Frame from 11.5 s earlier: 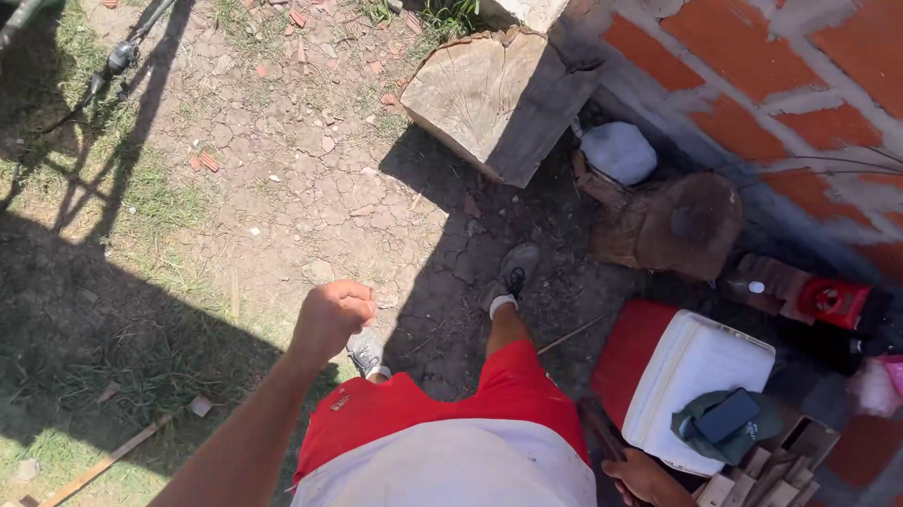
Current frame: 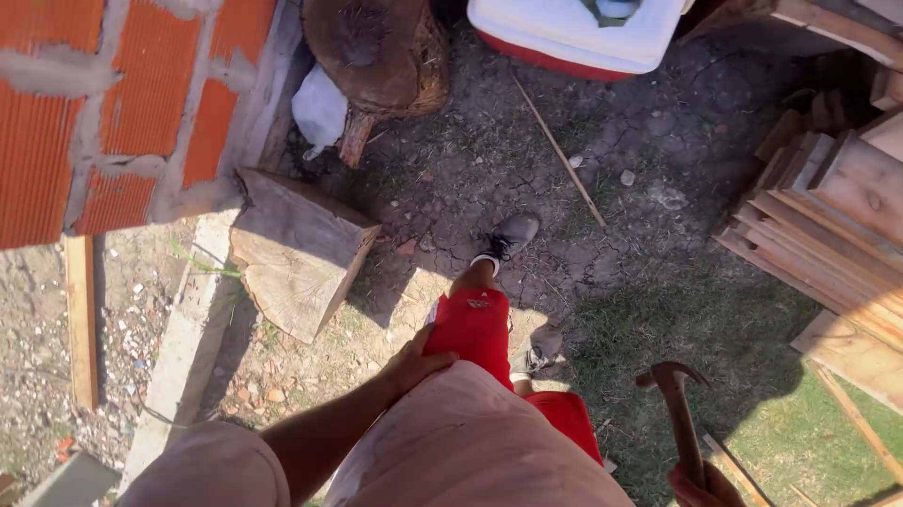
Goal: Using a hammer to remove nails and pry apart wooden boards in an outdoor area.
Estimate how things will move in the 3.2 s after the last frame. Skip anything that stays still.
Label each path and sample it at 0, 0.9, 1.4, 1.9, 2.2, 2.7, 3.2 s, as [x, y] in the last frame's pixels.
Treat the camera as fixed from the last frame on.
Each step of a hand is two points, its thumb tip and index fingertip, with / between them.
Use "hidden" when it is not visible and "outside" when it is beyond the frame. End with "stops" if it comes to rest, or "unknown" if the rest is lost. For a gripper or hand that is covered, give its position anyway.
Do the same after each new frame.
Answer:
claw hammer: [683, 430] outside outside outside outside outside outside
right hand: [671, 476]/[675, 479] outside outside outside outside outside outside

